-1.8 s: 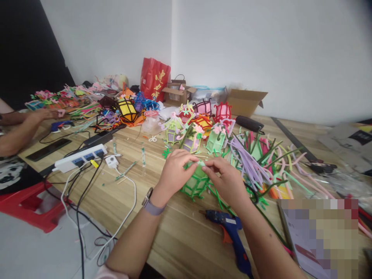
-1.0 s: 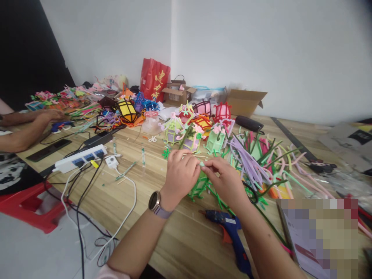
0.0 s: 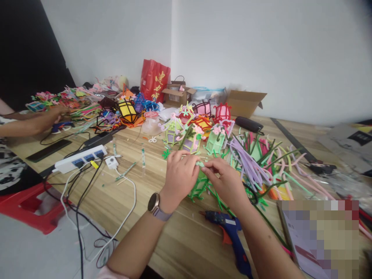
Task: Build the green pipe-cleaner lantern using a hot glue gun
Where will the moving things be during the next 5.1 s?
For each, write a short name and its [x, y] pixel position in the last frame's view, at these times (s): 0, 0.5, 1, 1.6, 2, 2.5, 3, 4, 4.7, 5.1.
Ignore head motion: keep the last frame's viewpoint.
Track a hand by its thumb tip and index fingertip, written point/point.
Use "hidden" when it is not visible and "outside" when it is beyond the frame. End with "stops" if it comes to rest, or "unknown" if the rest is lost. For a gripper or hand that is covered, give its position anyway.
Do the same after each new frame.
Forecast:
blue hot glue gun: [229, 224] [229, 224] [229, 224] [229, 224] [242, 231] [257, 185] [242, 176] [242, 177] [241, 183] [250, 190]
right hand: [203, 167]/[201, 170] [203, 166]/[201, 169] [203, 167]/[201, 169] [235, 212]/[248, 229] [243, 250]/[244, 248] [242, 193]/[251, 208] [231, 179]/[239, 200] [230, 182]/[238, 201] [227, 190]/[241, 206] [235, 197]/[246, 216]

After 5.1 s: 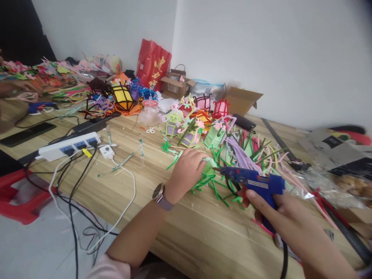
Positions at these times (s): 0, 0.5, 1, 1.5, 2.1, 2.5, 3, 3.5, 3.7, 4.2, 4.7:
blue hot glue gun: [260, 184] [235, 219] [234, 222] [234, 218] stops
right hand: [242, 189]/[248, 206] [231, 228]/[232, 229] [232, 227]/[232, 198] [238, 183]/[234, 179] [211, 161]/[209, 159] [210, 161]/[208, 158] [207, 162]/[205, 158] [208, 159]/[207, 159] [208, 158]/[208, 159] [209, 161]/[210, 162] [220, 154]/[220, 162]

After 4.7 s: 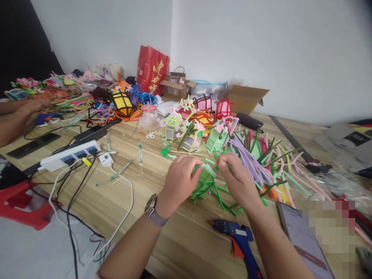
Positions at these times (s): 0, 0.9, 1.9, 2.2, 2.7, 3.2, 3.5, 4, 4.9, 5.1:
left hand: [200, 167]/[202, 167] [201, 167]/[204, 166] [203, 166]/[207, 166] [203, 165]/[207, 166] [202, 166]/[207, 166] [202, 165]/[206, 165] [202, 165]/[206, 165] [202, 165]/[206, 165] [201, 166]/[206, 165] [191, 164]/[199, 158]
right hand: [219, 161]/[220, 170] [210, 168]/[209, 168] [210, 168]/[209, 171] [209, 167]/[208, 171] [209, 167]/[207, 171] stops

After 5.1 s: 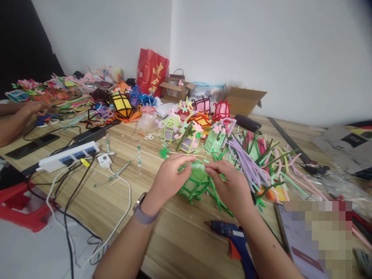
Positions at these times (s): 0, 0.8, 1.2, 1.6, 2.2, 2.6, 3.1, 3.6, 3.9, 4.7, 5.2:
short pale green pipe-cleaner piece: [200, 165] [203, 166] [201, 166] [208, 164] [211, 164] [210, 165] [211, 165] [225, 185] [229, 166] [217, 169] [206, 172]
short pale green pipe-cleaner piece: hidden hidden hidden [178, 162] [178, 162] [178, 162] [174, 146] [175, 152] [177, 159] [191, 163] [196, 169]
left hand: [188, 165]/[197, 159] [195, 167]/[198, 167] [197, 171]/[197, 171] [163, 150]/[166, 151] [174, 154]/[174, 155] [172, 158]/[173, 160] [175, 147]/[172, 153] unknown
right hand: [208, 167]/[203, 169] [209, 167]/[203, 168] [206, 166]/[200, 165] [215, 165]/[209, 163] [222, 165]/[215, 164] [218, 167]/[212, 167] [225, 166]/[218, 166] [226, 191]/[216, 192] [225, 170]/[227, 168] [215, 172]/[209, 169] [208, 175]/[202, 174]

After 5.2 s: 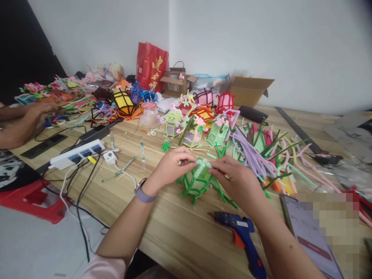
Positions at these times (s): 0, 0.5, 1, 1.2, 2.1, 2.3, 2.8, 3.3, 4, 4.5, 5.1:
green pipe-cleaner lantern: [197, 179] [196, 179] [190, 175] [206, 184] stops
short pale green pipe-cleaner piece: [199, 162] [197, 161] [193, 156] [195, 153] [201, 163] [202, 163] [202, 164] [201, 163] [203, 163] [207, 163] [208, 161]
left hand: [196, 164]/[198, 165] [193, 163]/[195, 164] [193, 159]/[193, 159] [197, 156]/[197, 156] [198, 164]/[202, 165] [199, 164]/[202, 166] [199, 164]/[201, 165] [196, 164]/[198, 165] [200, 165]/[199, 167] [204, 167]/[203, 169] [206, 166]/[204, 167]
right hand: [210, 168]/[205, 167] [210, 167]/[204, 168] [207, 168]/[202, 168] [209, 163]/[205, 164] [217, 169]/[215, 171] [216, 169]/[214, 172] [216, 169]/[213, 171] [214, 167]/[210, 169] [216, 166]/[211, 167] [219, 163]/[211, 164] [236, 174]/[234, 177]

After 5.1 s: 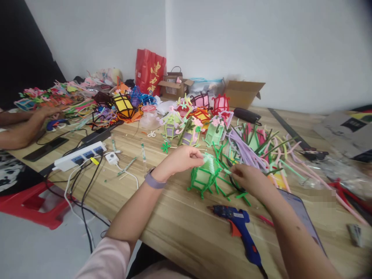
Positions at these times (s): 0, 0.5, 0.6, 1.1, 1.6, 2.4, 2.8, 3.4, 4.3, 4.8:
blue hot glue gun: [237, 217] [237, 217] [238, 219] [261, 224] [259, 208] [258, 193] stops
short pale green pipe-cleaner piece: [206, 158] [206, 159] [206, 158] [200, 156] [199, 150] [202, 161] [203, 163] [204, 165] stops
left hand: [204, 163]/[202, 164] [206, 163]/[204, 163] [206, 163]/[203, 163] [200, 159]/[195, 162] [199, 151]/[196, 155] [201, 162]/[203, 166] [201, 163]/[205, 168] [201, 165]/[205, 168] stops
right hand: [232, 170]/[231, 173] [240, 216]/[248, 230] [239, 229]/[245, 234] [258, 236]/[255, 238] [249, 215]/[241, 223] [240, 192]/[239, 202] [241, 192]/[242, 208] [241, 196]/[247, 214] [241, 197]/[249, 216] [241, 197]/[251, 217]

